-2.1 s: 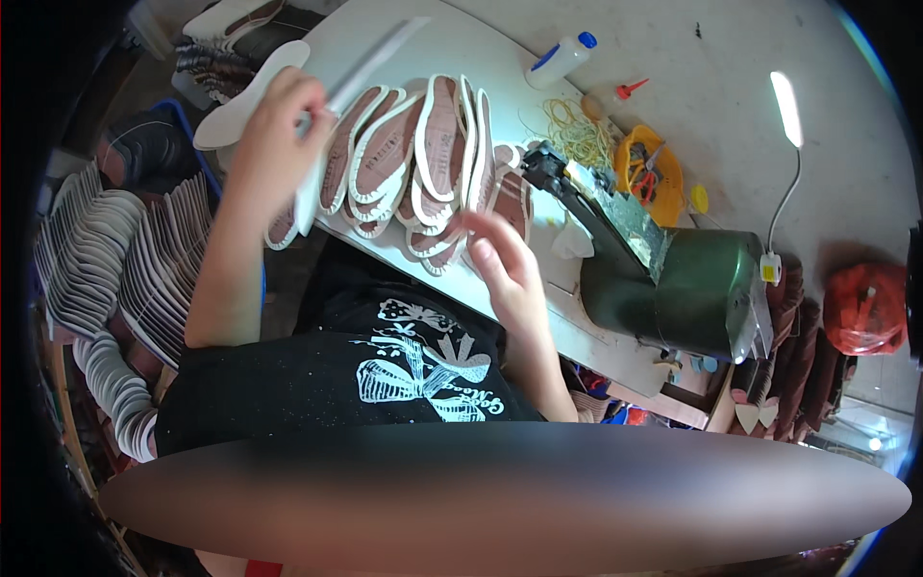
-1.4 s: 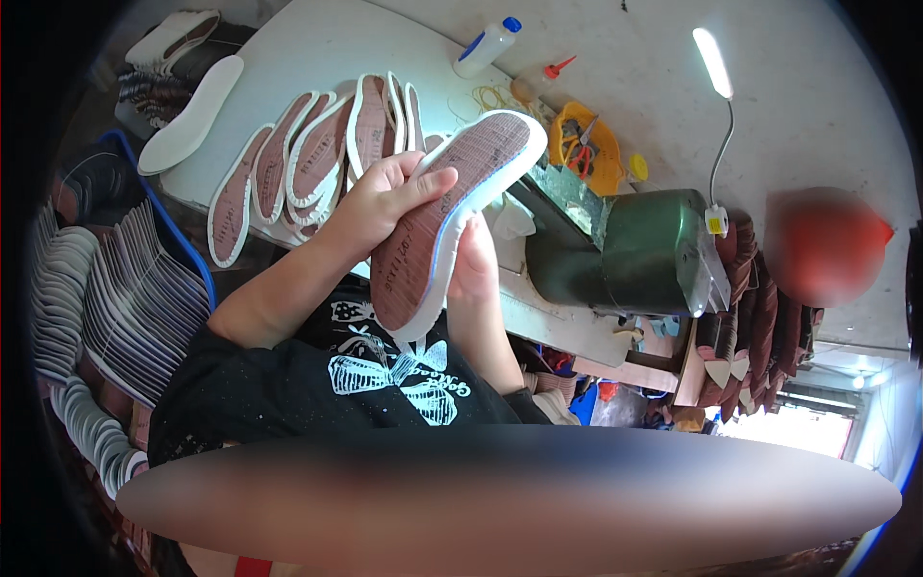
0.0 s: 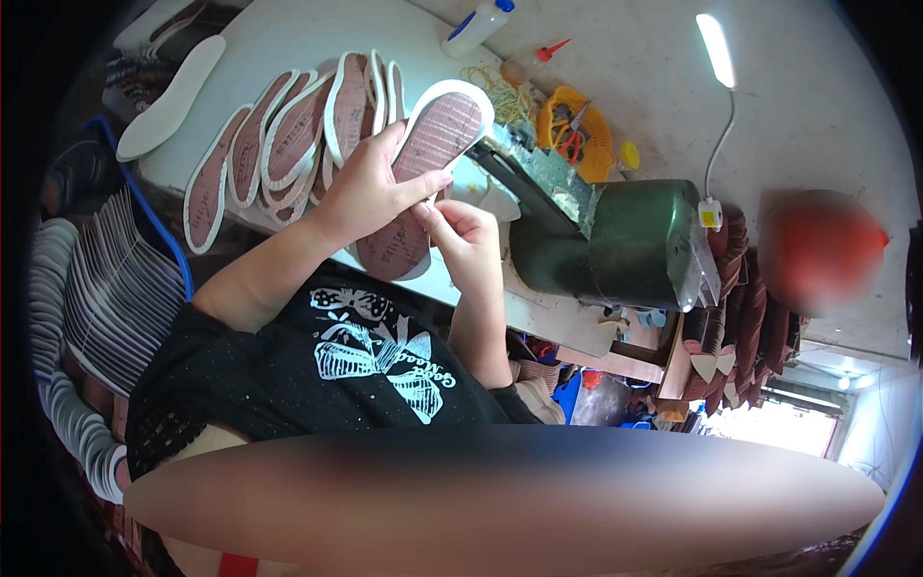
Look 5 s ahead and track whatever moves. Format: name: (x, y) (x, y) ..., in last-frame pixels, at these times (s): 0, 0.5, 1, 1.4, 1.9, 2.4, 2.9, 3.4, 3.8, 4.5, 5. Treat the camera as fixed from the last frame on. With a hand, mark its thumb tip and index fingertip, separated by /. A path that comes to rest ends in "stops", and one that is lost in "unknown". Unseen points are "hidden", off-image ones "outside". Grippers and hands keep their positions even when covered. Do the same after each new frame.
brown insole with white edging: (415, 180) (467, 157) (478, 138) (475, 119) (445, 103) (429, 161) (466, 166) (488, 139) (489, 112) (440, 97) (428, 171)
left hand: (440, 173)/(434, 138) (489, 112)/(472, 89) (494, 92)/(467, 81) (490, 104)/(491, 77) (466, 102)/(443, 89) (478, 125)/(441, 136) (482, 140)/(447, 138) (501, 106)/(461, 100) (482, 85)/(485, 38) (465, 108)/(444, 98) (476, 135)/(443, 140)
right hand: (421, 208)/(420, 223) (494, 150)/(479, 178) (464, 186)/(447, 182) (486, 147)/(466, 140) (506, 138)/(470, 135) (480, 158)/(462, 157) (482, 160)/(464, 160) (455, 185)/(437, 184) (486, 144)/(467, 141) (507, 137)/(467, 131) (510, 142)/(472, 147)

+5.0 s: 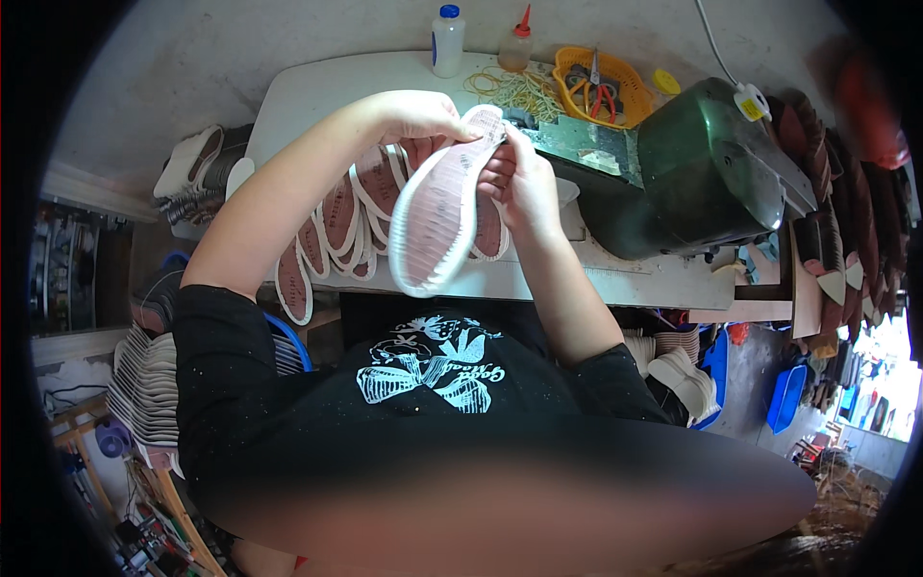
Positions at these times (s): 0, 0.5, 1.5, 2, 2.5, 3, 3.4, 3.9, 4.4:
brown insole with white edging: (450, 190) (500, 164) (368, 184) stops
brown insole with white edging: (239, 176) (239, 176) (259, 205) (363, 223) (399, 227) (417, 228) (422, 237) (420, 224) (424, 208)
left hand: (480, 138)/(456, 157) (497, 102)/(463, 125) (247, 229)/(250, 226) (390, 260)/(388, 255) (430, 199)/(451, 193) (435, 219)/(442, 221) (456, 228)/(472, 205) (465, 231)/(468, 210) (460, 223)/(447, 199)
right hand: (513, 129)/(485, 150) (525, 193)/(511, 197) (463, 236)/(459, 222) (425, 220)/(411, 206) (534, 194)/(452, 180) (461, 246)/(455, 234) (473, 258)/(464, 224) (464, 241)/(462, 239) (452, 251)/(454, 252)

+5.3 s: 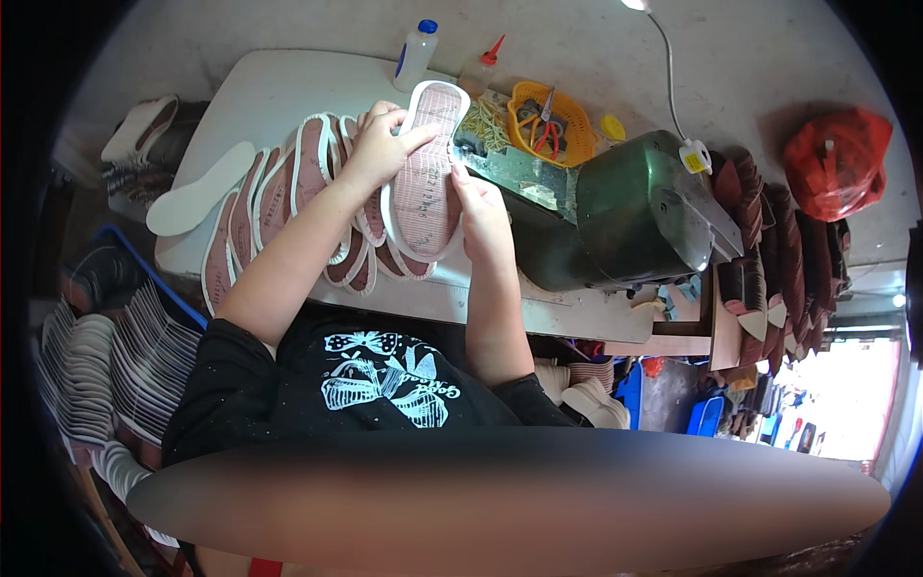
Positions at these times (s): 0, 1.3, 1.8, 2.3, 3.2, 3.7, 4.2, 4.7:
brown insole with white edging: (427, 170) (394, 130) (377, 150) (404, 202) (427, 157) (428, 134) (377, 136) (425, 228)
left hand: (432, 133)/(418, 125) (419, 133)/(405, 128) (416, 137)/(391, 141) (434, 146)/(396, 178) (433, 115)/(395, 127) (435, 128)/(447, 118) (417, 135)/(398, 135) (435, 175)/(401, 193)
right hand: (461, 171)/(438, 187) (447, 153)/(416, 157) (452, 148)/(419, 156) (400, 212)/(392, 206) (424, 197)/(408, 198) (438, 154)/(416, 157) (449, 149)/(422, 151) (453, 171)/(436, 181)

